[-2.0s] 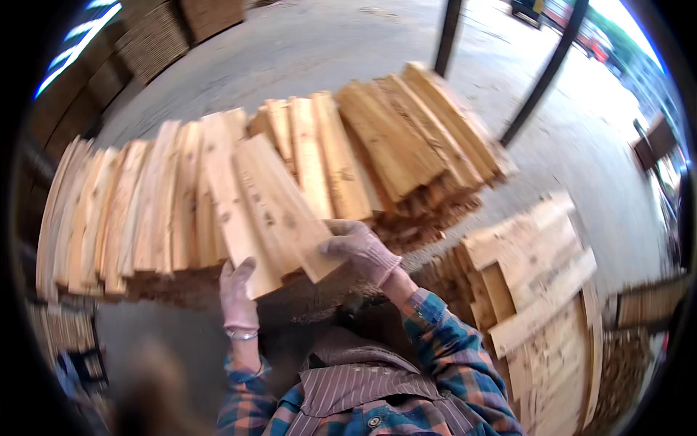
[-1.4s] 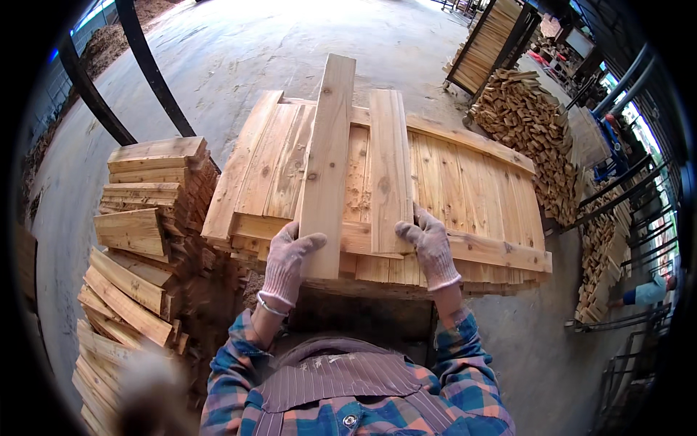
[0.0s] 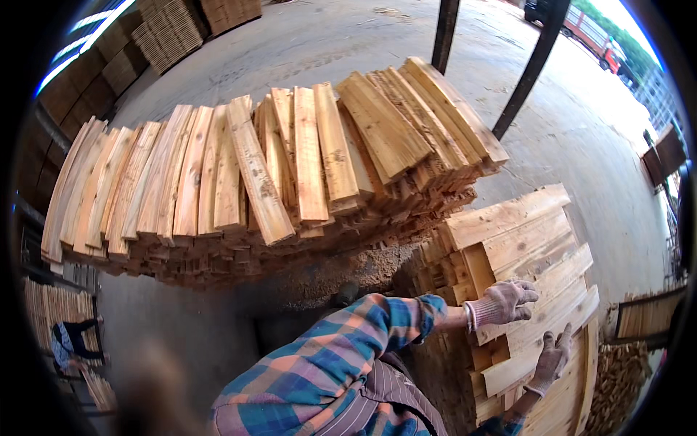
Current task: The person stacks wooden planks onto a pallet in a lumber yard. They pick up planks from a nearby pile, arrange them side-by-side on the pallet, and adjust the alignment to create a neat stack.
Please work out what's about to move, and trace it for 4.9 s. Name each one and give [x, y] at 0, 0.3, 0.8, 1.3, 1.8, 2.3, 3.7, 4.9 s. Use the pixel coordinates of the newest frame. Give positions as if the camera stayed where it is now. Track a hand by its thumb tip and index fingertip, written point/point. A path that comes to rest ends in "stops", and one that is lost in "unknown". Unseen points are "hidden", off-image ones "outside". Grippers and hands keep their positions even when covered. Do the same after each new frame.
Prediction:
long pale plank: [544, 294] [530, 303] [530, 303] [530, 303] [530, 303] [530, 303] [530, 303] [542, 301]
bunch of golden planks: [323, 150] [323, 150] [315, 155] [322, 202] [446, 165] [623, 242] [542, 401] [539, 390]
left hand: [531, 317]/[533, 295] [326, 249]/[313, 229] [313, 195]/[286, 186] [310, 246]/[309, 241] [397, 261]/[405, 243] [544, 324]/[548, 304] [532, 379]/[540, 361] [525, 302]/[530, 275]
right hand: [548, 336]/[565, 322] [385, 241]/[405, 213] [344, 201]/[354, 187] [334, 230]/[337, 224] [462, 269]/[495, 218] [549, 346]/[584, 325] [537, 422]/[541, 417] [545, 406]/[558, 407]

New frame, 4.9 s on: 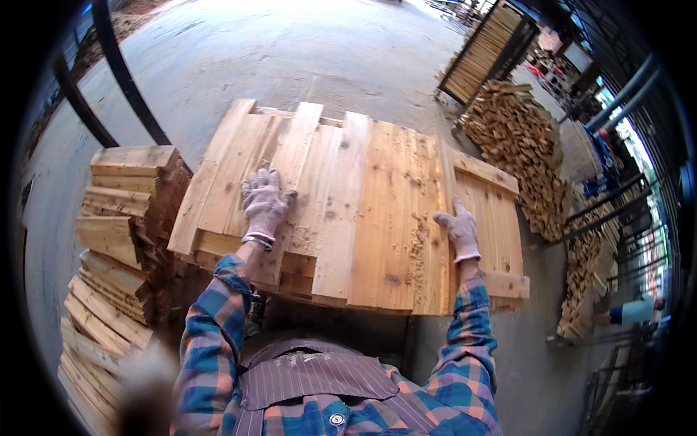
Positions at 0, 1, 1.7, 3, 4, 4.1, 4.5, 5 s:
long pale plank: [285, 183] [257, 209] [257, 209] hidden hidden hidden hidden hidden
pinkish knotty plank: [232, 177] [214, 176] [170, 152] [274, 233] [264, 231] stops
narrow pale plank: [209, 174] [294, 117] [314, 117] stops
rough bark-edged plank: [102, 356] [102, 356] [102, 356] [102, 356] [105, 357] [103, 358] [126, 369] [110, 396]
bunch of orange-toned planks: hidden [108, 321] [108, 321] [108, 321] [108, 323] [109, 324] [124, 338] [133, 340]
left hand: [294, 192]/[273, 174] [228, 173]/[202, 169] [228, 180]/[211, 183] [242, 275]/[230, 253] [165, 375]/[146, 377] [152, 379]/[150, 377] [174, 403]/[165, 398] [130, 422]/[128, 416]
right hand: [435, 216]/[454, 198] [298, 128]/[289, 105] [225, 166]/[212, 138] [333, 262]/[309, 231] [161, 333]/[170, 340] [161, 329]/[168, 338] [194, 341]/[199, 342] [191, 332]/[192, 332]

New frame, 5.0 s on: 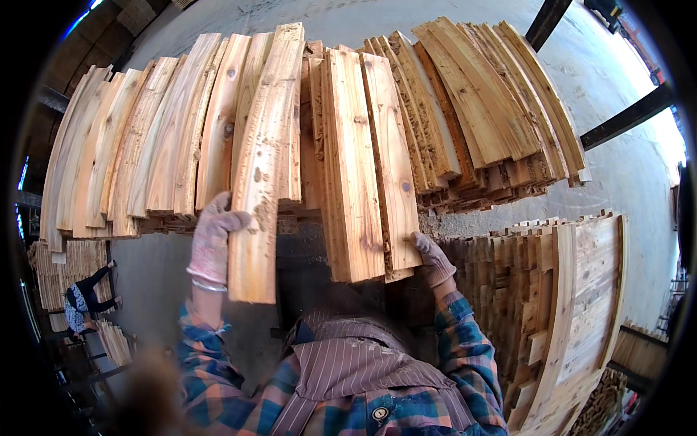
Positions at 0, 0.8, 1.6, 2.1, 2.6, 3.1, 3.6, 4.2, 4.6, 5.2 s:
rough bark-edged plank: [261, 163] [278, 99] hidden hidden hidden hidden hidden hidden hidden hidden
bunch of orange-toned planks: [367, 166] [382, 225] [589, 412] outside outside outside outside outside outside [523, 435]
left hand: [238, 212]/[239, 192] [317, 250]/[323, 235] [562, 394]/[567, 373] outside/[540, 422] [535, 433]/[532, 431] [540, 428]/[536, 422] [571, 377]/[591, 357] [542, 434]/[561, 413] [540, 434]/[554, 418] [561, 389]/[575, 373]
right hand: [412, 241]/[406, 235] [412, 255]/[396, 234] outside/[585, 431] outside outside outside outside outside outside outside

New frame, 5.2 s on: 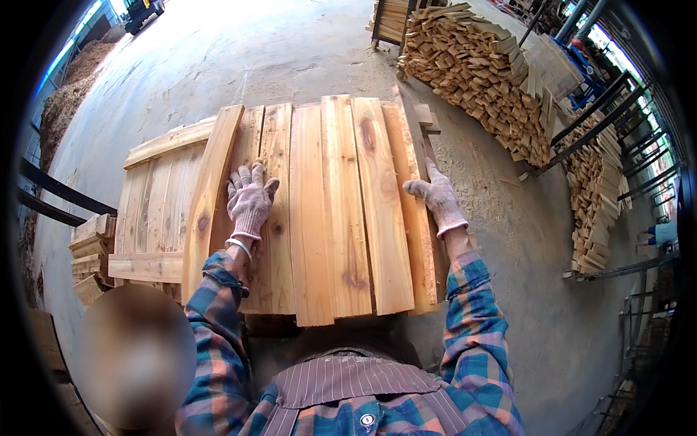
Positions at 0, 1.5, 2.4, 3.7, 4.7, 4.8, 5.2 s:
bunch of orange-toned planks: [365, 207] [377, 205] [368, 163] stops
plank with a large dark knot: [209, 202] [205, 196] [215, 208] [215, 208] [322, 226] [334, 227] [346, 234]
plank with a reddish streak: hidden [405, 184] [372, 296] [320, 113] [327, 105] stops
left hand: [274, 181]/[254, 166] [184, 204]/[191, 164] [166, 219]/[164, 205] [173, 239]/[166, 224] [177, 230]/[169, 210] stops
right hand: [407, 187]/[428, 166] [342, 198]/[368, 160] [378, 300]/[376, 304] [349, 113]/[324, 105] [327, 213]/[321, 177] [341, 239]/[346, 191] [357, 264]/[335, 223]

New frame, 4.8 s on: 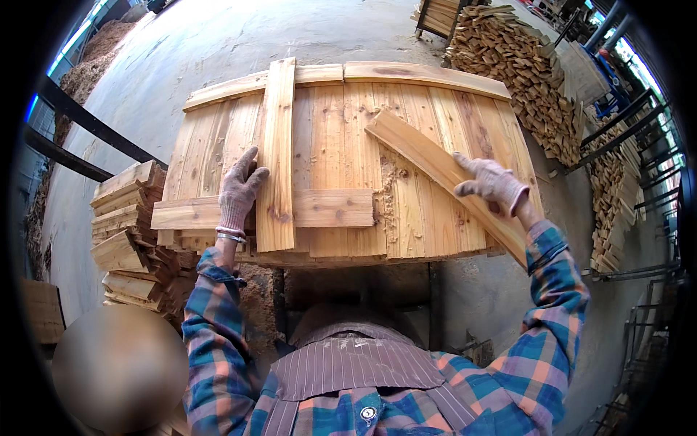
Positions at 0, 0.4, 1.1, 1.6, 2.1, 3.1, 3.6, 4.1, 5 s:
pinkish knotty plank: [257, 210] [257, 210] [257, 210] [257, 210] [257, 210] [261, 214] [264, 200] [277, 200] [277, 200]
plank with a large dark knot: [452, 180] [460, 187] [463, 186] [476, 182] [450, 191] stops
striped-grain plank: [277, 155] [275, 152] [286, 150] [309, 146] [195, 163] [189, 149] [163, 177] [159, 182] [159, 182]
bunch of wide tan planks: [120, 252] [120, 252] [120, 252] [120, 252] [120, 252] [120, 252] [120, 252] [120, 252] [128, 264]
left hand: [266, 170]/[253, 150] [261, 169]/[251, 148] [270, 167]/[258, 146] [293, 156]/[282, 146] [185, 161]/[171, 151] [187, 176]/[168, 158] [153, 228]/[151, 215] [139, 291]/[138, 290] [137, 269]/[142, 265]
right hand: [458, 191]/[459, 151] [466, 217]/[450, 177] [479, 204]/[459, 172] [483, 196]/[470, 163] [372, 187]/[377, 140] [286, 236]/[269, 198] [294, 222]/[274, 183] [157, 253]/[131, 221] [154, 255]/[165, 248]

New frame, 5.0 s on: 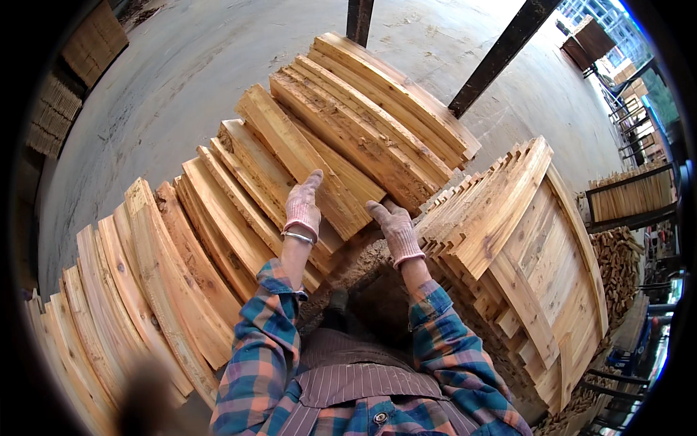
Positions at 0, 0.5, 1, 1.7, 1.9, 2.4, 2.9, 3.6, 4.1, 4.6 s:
striped-grain plank: [512, 213] [512, 213] [512, 213] [512, 213] [512, 213] [512, 213] [513, 188] [511, 195] [510, 203] [510, 203]
bunch of wide tan planks: [308, 161] [297, 167] [324, 264] [559, 327] [565, 295] [551, 287] [531, 268] [536, 253] [549, 252] [549, 252]
thick bunch of yellowish planks: [354, 136] [354, 136] [354, 136] [354, 136] [354, 136] [354, 136] [354, 136] [354, 136] [354, 136] [328, 151]
left hand: [313, 179]/[315, 176] [289, 199]/[276, 176] [324, 316]/[310, 293] [528, 341]/[511, 290] [548, 274]/[545, 263] [520, 252]/[520, 226] [500, 194]/[488, 177] [515, 209]/[494, 178] [367, 160]/[346, 159] [325, 180]/[343, 176]
right hand: [370, 205]/[377, 205] [305, 202]/[326, 174] [326, 234]/[328, 220] [570, 317]/[545, 245] [564, 268]/[565, 251] [565, 283]/[568, 270] [553, 275]/[560, 262] [552, 250]/[560, 246] [420, 169]/[436, 133] [351, 180]/[363, 161]

